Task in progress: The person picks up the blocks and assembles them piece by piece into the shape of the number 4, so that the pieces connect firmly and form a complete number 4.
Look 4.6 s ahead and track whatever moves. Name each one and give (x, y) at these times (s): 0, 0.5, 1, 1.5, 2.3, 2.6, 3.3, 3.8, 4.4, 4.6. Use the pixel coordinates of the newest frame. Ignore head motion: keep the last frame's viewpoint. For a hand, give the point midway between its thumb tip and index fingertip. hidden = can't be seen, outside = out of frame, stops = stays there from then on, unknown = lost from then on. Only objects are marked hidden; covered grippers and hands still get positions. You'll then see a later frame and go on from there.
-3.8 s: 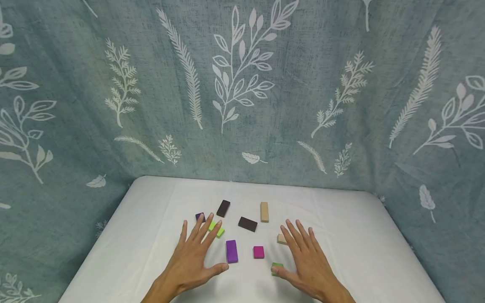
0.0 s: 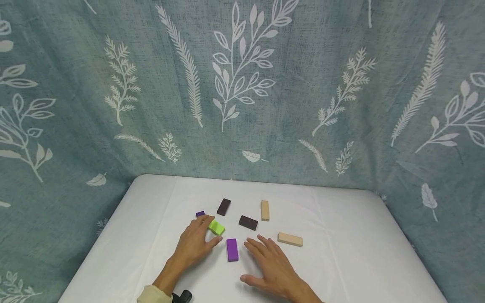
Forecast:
lime green rectangular block: (217, 227) (217, 227) (217, 227) (216, 227) (216, 226) (216, 225) (221, 228) (230, 233) (237, 238) (239, 239)
purple rectangular block: (232, 250) (232, 250) (232, 250) (232, 250) (232, 250) (232, 250) (236, 255) (238, 259) (240, 262) (241, 264)
left hand: (224, 224) (223, 225) (223, 226) (223, 223) (221, 222) (221, 221) (226, 223) (236, 228) (243, 231) (245, 233)
right hand: (248, 255) (241, 260) (238, 263) (237, 265) (236, 266) (236, 266) (239, 270) (241, 275) (243, 277) (244, 279)

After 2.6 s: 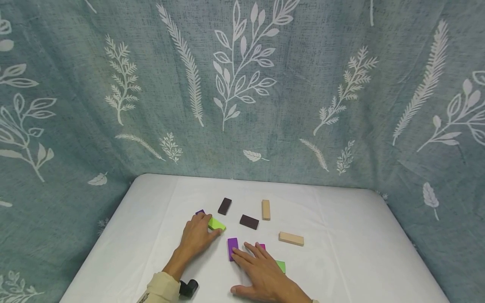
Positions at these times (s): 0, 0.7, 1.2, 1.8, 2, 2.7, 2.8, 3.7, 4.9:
lime green rectangular block: (217, 225) (222, 227) (231, 232) (238, 237) (240, 238) (244, 245) (244, 246) (245, 250) (245, 254)
purple rectangular block: (233, 249) (237, 254) (239, 258) (241, 261) (242, 263) (243, 268) (243, 269) (245, 274) (245, 278)
left hand: (222, 221) (227, 223) (237, 227) (244, 230) (246, 232) (251, 239) (251, 239) (252, 244) (252, 248)
right hand: (237, 266) (241, 269) (242, 274) (244, 276) (246, 278) (247, 284) (247, 285) (248, 290) (248, 292)

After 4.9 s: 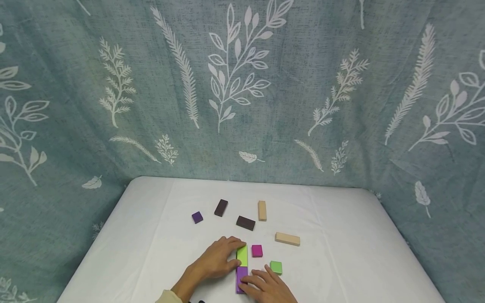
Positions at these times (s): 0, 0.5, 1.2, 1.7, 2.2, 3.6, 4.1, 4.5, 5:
small green square block: (277, 268) (277, 268) (277, 268) (277, 268) (277, 268) (276, 267) (276, 266) (275, 266) (268, 251)
left hand: (249, 249) (249, 249) (249, 247) (250, 254) (249, 260) stops
right hand: (246, 293) (245, 293) (249, 284) (263, 268) (275, 259) (278, 263) (277, 264) (278, 263) (270, 249)

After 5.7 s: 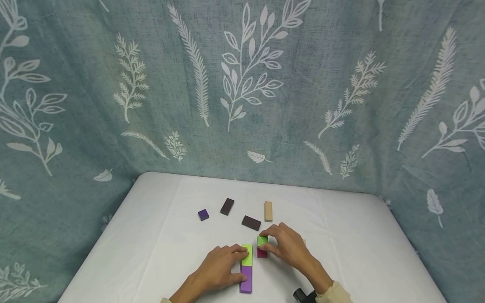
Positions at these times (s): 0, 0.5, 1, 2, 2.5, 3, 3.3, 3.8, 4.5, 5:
small green square block: (262, 241) (260, 238) (257, 237) (248, 239) stops
right hand: (266, 239) (263, 236) (260, 235) (251, 236) (249, 234) (249, 233) (250, 233) (250, 234) (261, 232) (269, 235)

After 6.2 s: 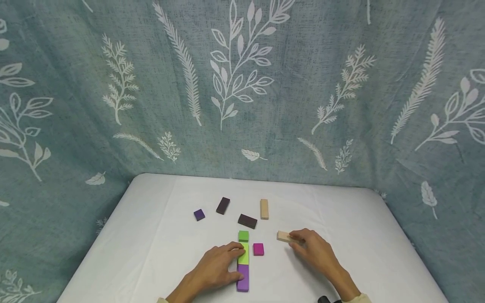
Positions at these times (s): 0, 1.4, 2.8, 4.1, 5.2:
long natural wood block: (289, 237) (289, 237) (289, 237) (278, 233) (266, 234)
right hand: (293, 237) (295, 234) (294, 233) (284, 229) (273, 230)

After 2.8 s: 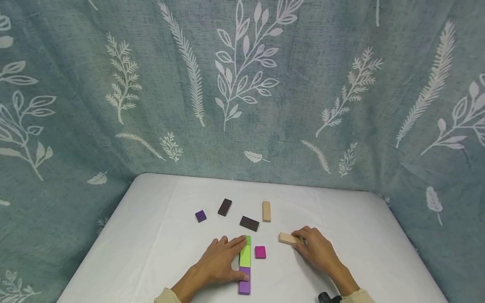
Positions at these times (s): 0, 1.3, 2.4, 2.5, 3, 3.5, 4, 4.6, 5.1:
long natural wood block: (291, 240) (280, 236) (268, 237) (268, 237) (265, 238) (264, 239) stops
right hand: (296, 237) (286, 232) (275, 233) (275, 233) (272, 234) (270, 235) stops

